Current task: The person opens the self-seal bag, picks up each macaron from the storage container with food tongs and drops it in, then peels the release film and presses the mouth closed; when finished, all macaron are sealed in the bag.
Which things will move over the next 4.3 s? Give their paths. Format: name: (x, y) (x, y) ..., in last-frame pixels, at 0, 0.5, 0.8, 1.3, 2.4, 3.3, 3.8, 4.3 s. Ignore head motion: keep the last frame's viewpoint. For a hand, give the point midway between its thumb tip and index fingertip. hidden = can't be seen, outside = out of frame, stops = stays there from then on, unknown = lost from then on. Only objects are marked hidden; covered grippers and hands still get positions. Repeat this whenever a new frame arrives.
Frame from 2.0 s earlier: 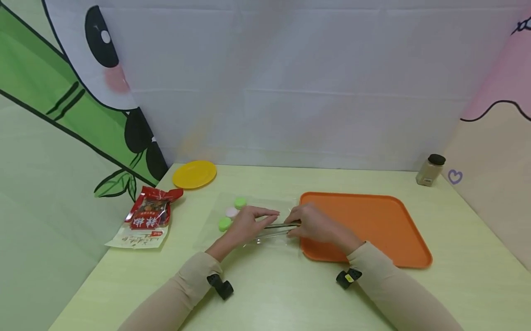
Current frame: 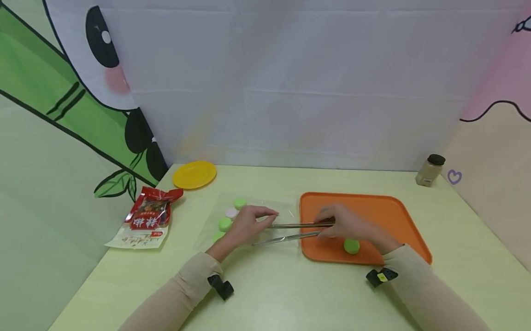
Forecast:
metal food tongs: (297, 231) (344, 222) (332, 225) (365, 224) (373, 226) (362, 217) (326, 217) (302, 213)
pink macaron: (332, 228) (332, 228) (332, 228) (332, 228) (331, 224) (320, 212) (285, 214) hidden
right hand: (307, 233) (352, 226) (343, 229) (373, 224) (383, 229) (370, 223) (333, 222) (309, 218)

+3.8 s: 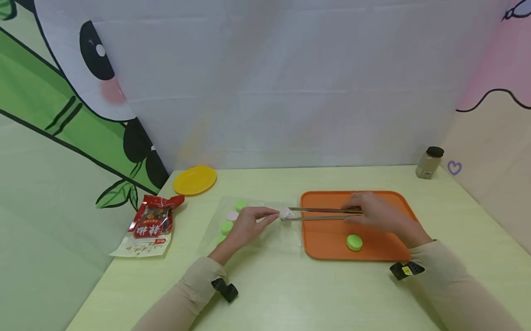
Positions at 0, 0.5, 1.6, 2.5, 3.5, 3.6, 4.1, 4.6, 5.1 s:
metal food tongs: (327, 214) (303, 211) (287, 207) (288, 207) (338, 209) (348, 211) (381, 228) (396, 235) (394, 236)
pink macaron: (285, 213) hidden (254, 205) stops
right hand: (335, 218) (311, 216) (294, 213) (294, 210) (347, 215) (355, 217) (392, 229) (408, 235) (404, 236)

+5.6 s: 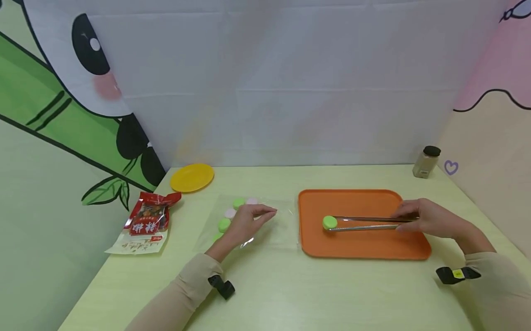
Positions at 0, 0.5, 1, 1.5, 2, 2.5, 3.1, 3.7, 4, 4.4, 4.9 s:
metal food tongs: (373, 222) (334, 218) (305, 215) (293, 214) (287, 214) (284, 213) (283, 214) (285, 215) (287, 214) (292, 213) (317, 216)
green macaron: (329, 222) (291, 219) (271, 218) hidden hidden hidden hidden hidden hidden hidden hidden
right hand: (384, 226) (344, 220) (314, 218) (301, 218) (292, 216) (288, 215) (287, 216) (290, 217) (292, 217) (302, 216) (330, 218)

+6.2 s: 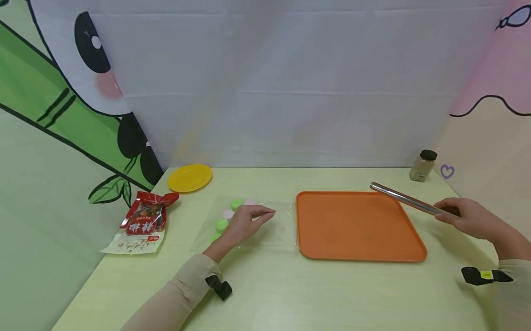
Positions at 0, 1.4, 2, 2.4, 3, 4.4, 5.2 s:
metal food tongs: (412, 201) hidden (441, 257) (441, 258) stops
pink macaron: (250, 202) (250, 202) (250, 202) (250, 202) (250, 202) (250, 202) (225, 213)
green macaron: (215, 237) (215, 237) (215, 237) (215, 237) (215, 237) hidden (218, 261)
left hand: (267, 214) (267, 214) (267, 214) (267, 214) (266, 214) (277, 195) (228, 206)

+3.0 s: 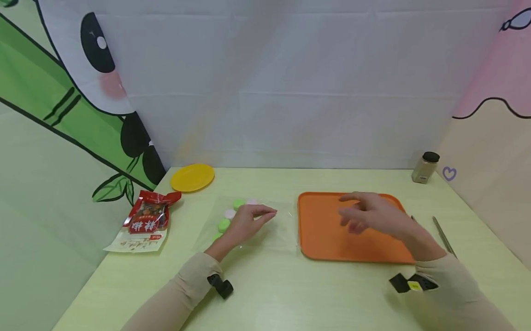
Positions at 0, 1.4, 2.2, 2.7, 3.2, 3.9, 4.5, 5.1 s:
clear self-seal bag: (251, 224) (260, 226) (244, 230) (252, 241) (253, 243) (253, 239) stops
pink macaron: (252, 202) (252, 202) (227, 213) (228, 235) (225, 242) (229, 237) stops
green macaron: hidden hidden (228, 226) (243, 243) (243, 247) (246, 242) stops
green macaron: (217, 236) hidden (220, 260) (271, 266) (275, 265) (278, 258) stops
left hand: (268, 214) (279, 195) (229, 206) (216, 225) (217, 227) (222, 196) stops
right hand: (330, 209) (277, 251) (277, 234) (282, 203) (276, 191) (278, 189) (222, 186) (219, 192)

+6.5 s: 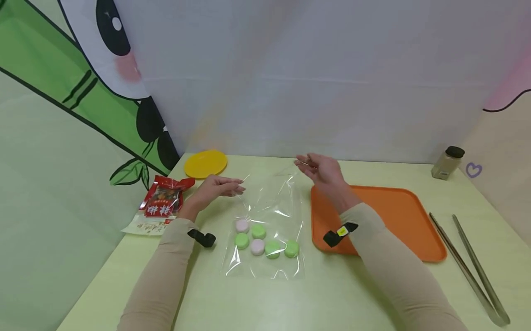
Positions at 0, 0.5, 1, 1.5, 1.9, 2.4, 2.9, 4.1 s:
thin clear release film strip: (286, 171) (328, 174) (384, 179) hidden hidden hidden hidden hidden
right hand: (299, 155) (366, 162) (383, 165) (344, 229) (336, 201) (294, 176) (290, 182) (293, 181)

